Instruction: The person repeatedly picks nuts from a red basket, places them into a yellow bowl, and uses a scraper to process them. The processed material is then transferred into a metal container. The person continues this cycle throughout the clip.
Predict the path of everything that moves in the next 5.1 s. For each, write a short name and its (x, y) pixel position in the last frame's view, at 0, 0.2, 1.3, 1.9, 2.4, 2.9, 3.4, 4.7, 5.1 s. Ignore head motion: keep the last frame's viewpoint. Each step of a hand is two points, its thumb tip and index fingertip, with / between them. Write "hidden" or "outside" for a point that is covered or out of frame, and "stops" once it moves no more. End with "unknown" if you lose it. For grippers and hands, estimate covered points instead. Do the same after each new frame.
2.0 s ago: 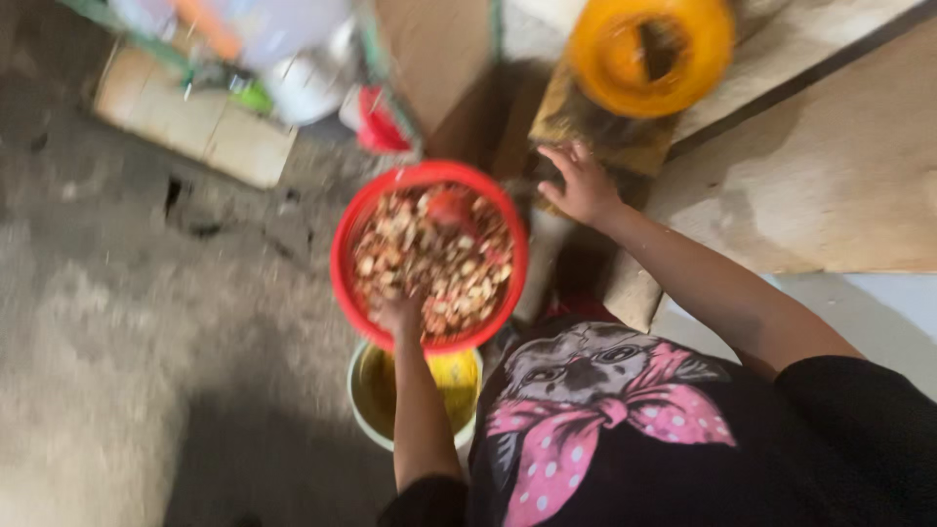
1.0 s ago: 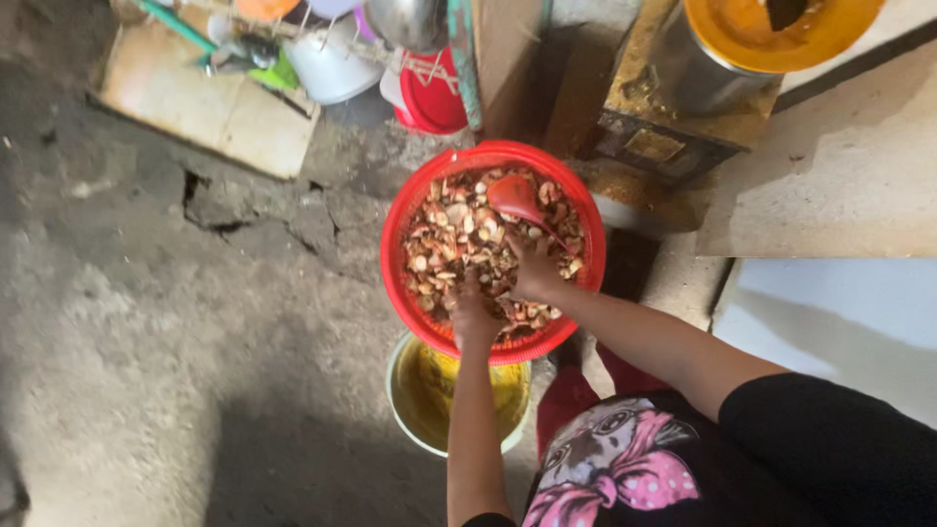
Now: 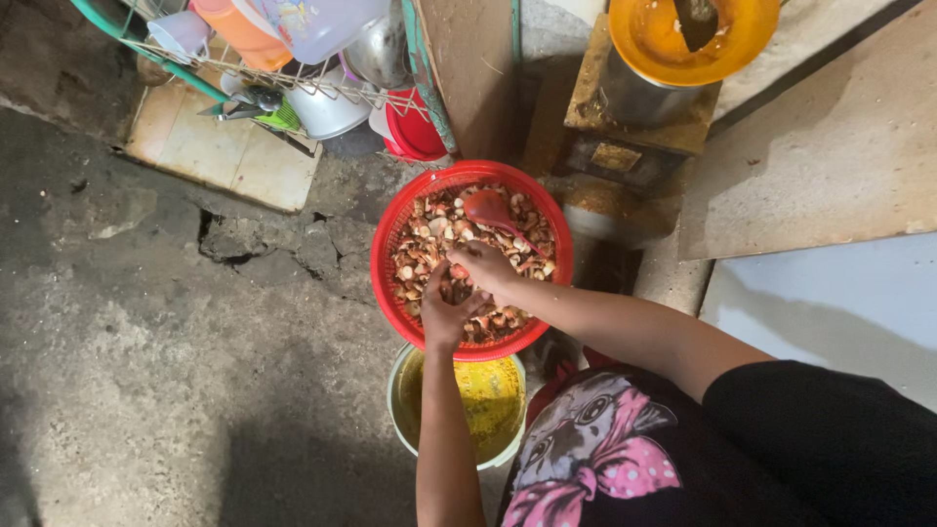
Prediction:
handful of sliced nuts: (458, 283) (466, 280) (726, 17) (743, 6) (733, 23) (736, 34) (720, 43) stops
left hand: (485, 293)/(450, 263) (495, 286)/(457, 256) (750, 39)/outside (738, 48)/outside (728, 66)/outside (720, 61)/outside (688, 76)/(681, 23) (707, 80)/(680, 33) (704, 80)/(678, 33)
right hand: (450, 256)/(456, 259) (456, 256)/(459, 258) outside (753, 3)/outside (763, 41)/(756, 19) (761, 61)/(751, 45) (767, 51)/(759, 39) (774, 51)/(768, 32) (773, 55)/(772, 32)

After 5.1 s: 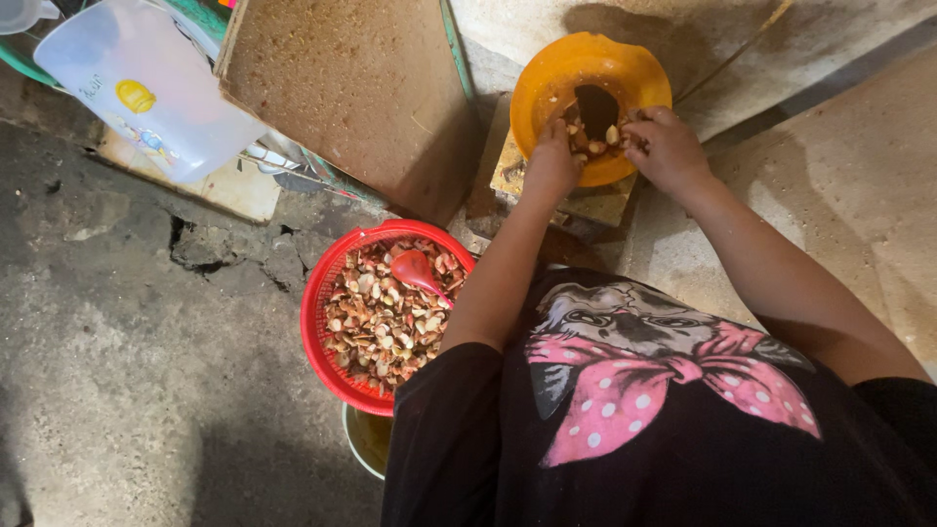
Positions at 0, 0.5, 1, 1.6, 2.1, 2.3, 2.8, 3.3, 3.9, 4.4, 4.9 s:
handful of sliced nuts: (590, 141) (592, 139) (588, 128) (587, 128) (584, 137) (584, 136) (636, 97) hidden hidden hidden hidden
handful of sliced nuts: hidden hidden hidden hidden hidden hidden hidden hidden hidden (394, 327) (374, 308)
left hand: (580, 163)/(556, 119) (580, 160)/(555, 107) (579, 156)/(558, 114) (599, 140)/(569, 109) (445, 151)/(441, 139) (356, 268)/(350, 263) (358, 340)/(355, 337) (430, 352)/(376, 332) (431, 368)/(385, 322) (404, 341)/(385, 313) (389, 322)/(358, 294)
right hand: (627, 154)/(628, 132) (631, 154)/(622, 124) (635, 136)/(627, 118) (623, 149)/(613, 134) (600, 163)/(587, 127) (592, 151)/(559, 121) (632, 77)/(632, 78) (487, 273)/(475, 259) (436, 357)/(405, 308) (396, 342)/(396, 316) (368, 287)/(369, 296)

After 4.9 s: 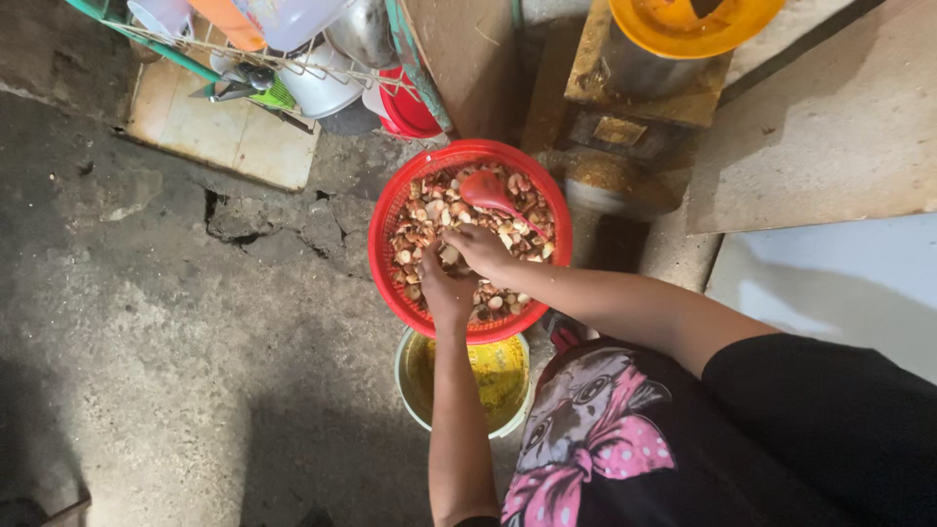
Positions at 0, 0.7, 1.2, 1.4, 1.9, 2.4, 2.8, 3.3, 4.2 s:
handful of sliced nuts: (454, 256) (679, 8) outside (693, 20) (677, 21) (660, 20) (660, 21) (663, 15) (664, 12)
left hand: (473, 269)/(437, 241) (682, 40)/outside (690, 33)/outside (682, 23)/outside (648, 32)/(632, 10) (641, 56)/(619, 15) (659, 75)/(632, 16) (659, 77)/(637, 27) (656, 82)/(629, 22)
right hand: (446, 233)/(446, 244) outside outside (714, 5)/outside (667, 51)/outside (654, 58)/(662, 15) (670, 39)/(672, 13) (687, 22)/outside (670, 44)/(672, 5)

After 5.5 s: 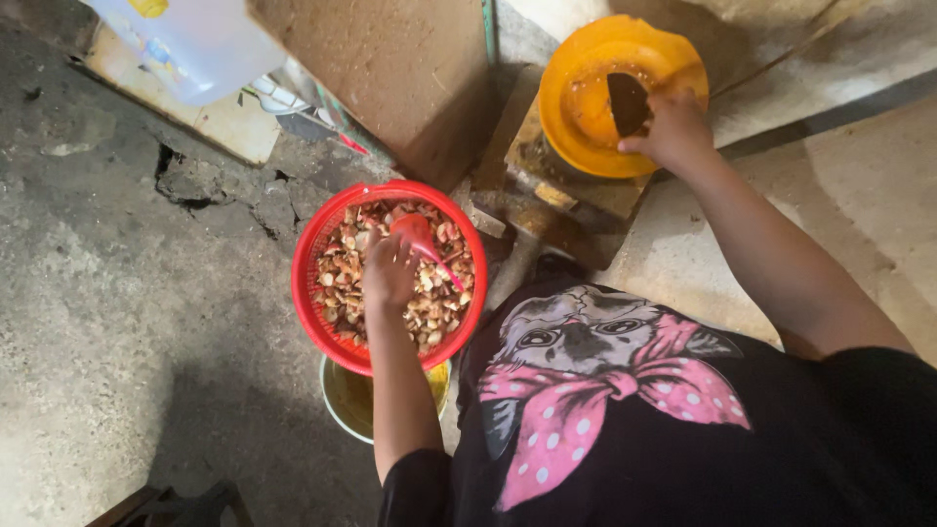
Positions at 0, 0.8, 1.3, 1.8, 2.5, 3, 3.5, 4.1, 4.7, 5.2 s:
handful of sliced nuts: hidden hidden hidden (378, 282) (364, 268) (534, 128) (592, 97) (573, 116) (573, 111) (576, 107)
left hand: (380, 239)/(380, 227) (424, 295)/(393, 281) (406, 317)/(361, 272) (406, 309)/(364, 268) (392, 277)/(352, 245) (535, 149)/(521, 91) (592, 140)/(583, 84) (563, 142)/(552, 82) (555, 154)/(543, 100) (550, 153)/(557, 122)
right hand: (630, 144)/(652, 103) (472, 267)/(462, 218) (411, 277)/(382, 238) (388, 301)/(372, 261) (358, 251)/(360, 262) (542, 98)/(536, 99) (593, 108)/(597, 98) (571, 151)/(581, 119) (575, 140)/(582, 115) (569, 142)/(576, 103)

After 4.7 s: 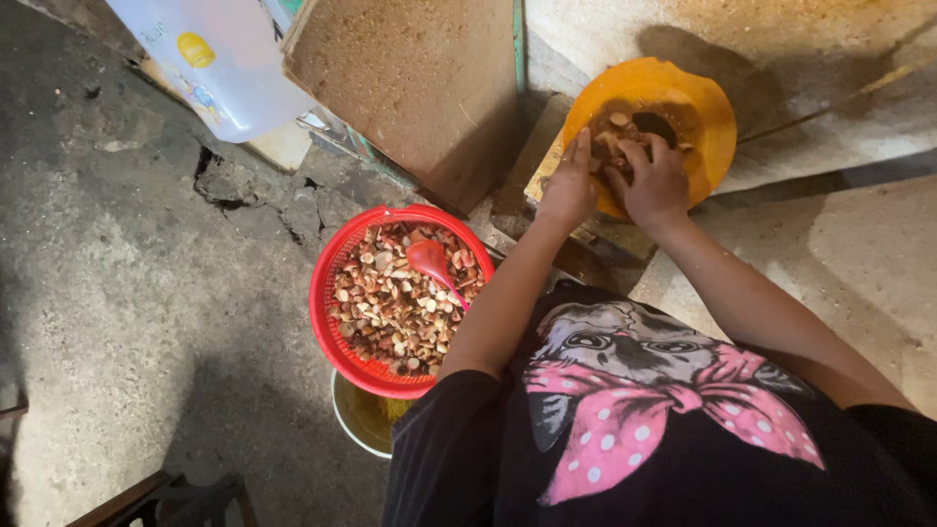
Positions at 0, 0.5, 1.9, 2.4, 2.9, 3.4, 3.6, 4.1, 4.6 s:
handful of sliced nuts: (613, 142) (616, 137) (622, 135) (616, 125) (609, 123) (606, 132) stops
left hand: (588, 184)/(582, 127) (582, 182)/(594, 151) (585, 189)/(605, 149) (594, 182)/(615, 157) (582, 190)/(599, 163) (578, 189)/(596, 157) (578, 196)/(595, 164) (587, 198)/(602, 181) (591, 197)/(602, 184)
right hand: (612, 173)/(623, 146) (606, 174)/(619, 135) (628, 167)/(651, 127) (617, 168)/(613, 137) (613, 161)/(617, 130) (635, 144)/(630, 124) (644, 144)/(638, 122) (641, 156)/(660, 135) (633, 170)/(637, 140)

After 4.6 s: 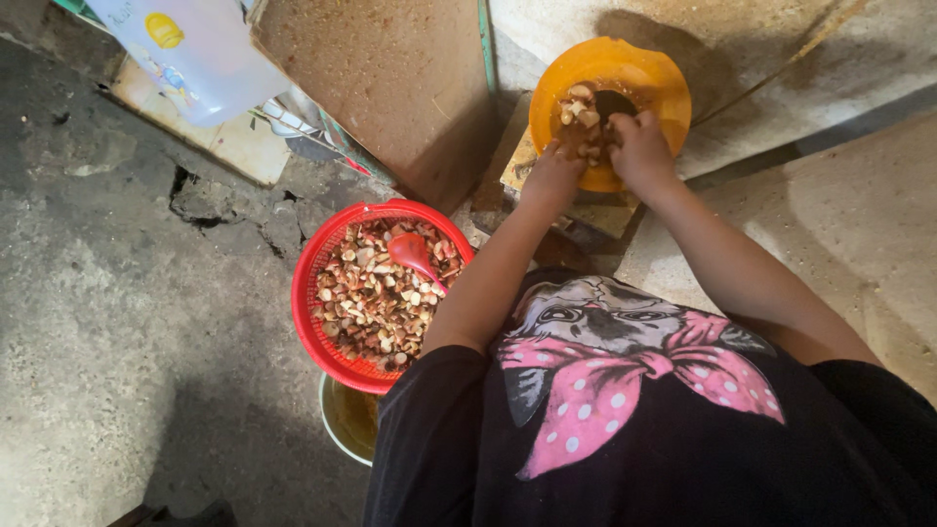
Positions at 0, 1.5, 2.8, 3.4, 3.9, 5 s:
red plastic ladle: (413, 255) (413, 255) (413, 255) (413, 255) (416, 243) (612, 145)
handful of sliced nuts: (583, 120) (585, 139) hidden hidden hidden hidden
left hand: (571, 178)/(581, 166) (572, 170)/(576, 168) (578, 170)/(579, 167) (407, 247)/(400, 230) (454, 261)/(453, 262) (565, 202)/(570, 170)
right hand: (609, 148)/(611, 118) (591, 158)/(582, 134) (611, 133)/(607, 113) (632, 119)/(626, 104) (577, 198)/(579, 175) (629, 160)/(619, 176)

